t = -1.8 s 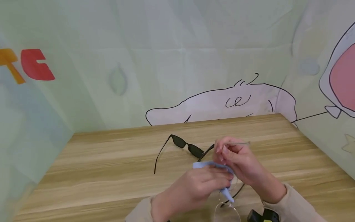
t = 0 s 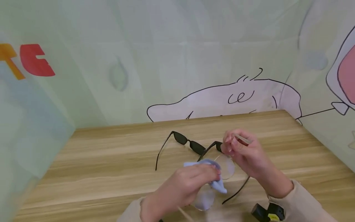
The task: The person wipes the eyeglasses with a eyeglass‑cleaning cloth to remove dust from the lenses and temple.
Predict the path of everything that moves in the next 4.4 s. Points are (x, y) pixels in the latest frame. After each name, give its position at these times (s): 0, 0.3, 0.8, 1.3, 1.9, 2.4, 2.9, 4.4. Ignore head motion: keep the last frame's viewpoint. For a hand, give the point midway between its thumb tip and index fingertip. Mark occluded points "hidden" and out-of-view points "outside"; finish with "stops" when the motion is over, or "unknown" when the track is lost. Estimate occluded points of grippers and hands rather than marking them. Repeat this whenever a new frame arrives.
light blue cleaning cloth: (211, 172) (213, 179) (215, 186) (213, 181) (211, 181) (221, 189) (223, 191) (218, 162)
clear wire-frame eyeglasses: (215, 182) (223, 178) (225, 175) (224, 171) (226, 169) (225, 172) (223, 174) (216, 180)
left hand: (208, 175) (207, 181) (210, 199) (211, 190) (207, 187) (219, 207) (219, 199) (216, 169)
right hand: (223, 142) (228, 137) (227, 131) (229, 131) (231, 128) (222, 127) (223, 128) (216, 134)

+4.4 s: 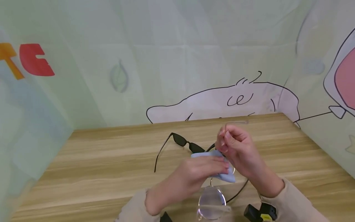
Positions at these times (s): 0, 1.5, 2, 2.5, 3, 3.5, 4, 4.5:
light blue cleaning cloth: (218, 163) (202, 178) (203, 182) (200, 180) (197, 178) (194, 178) (183, 186) (183, 150)
clear wire-frame eyeglasses: (216, 181) (227, 163) (227, 166) (230, 170) (232, 170) (234, 173) (232, 178) (220, 178)
left hand: (216, 170) (195, 170) (195, 175) (193, 172) (190, 170) (187, 170) (177, 178) (177, 144)
right hand: (216, 136) (230, 122) (228, 124) (229, 128) (228, 133) (225, 137) (225, 139) (218, 146)

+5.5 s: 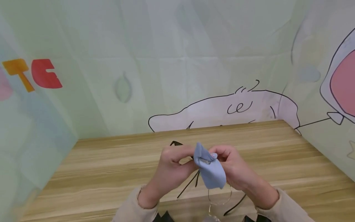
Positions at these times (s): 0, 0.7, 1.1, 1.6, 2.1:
light blue cleaning cloth: (210, 166) (210, 164) (212, 162) (208, 159) (175, 138)
clear wire-frame eyeglasses: (214, 207) (215, 200) (226, 199) (222, 198) (226, 178)
left hand: (200, 158) (201, 157) (201, 155) (197, 151) (165, 134)
right hand: (198, 161) (196, 154) (197, 158) (202, 160) (229, 149)

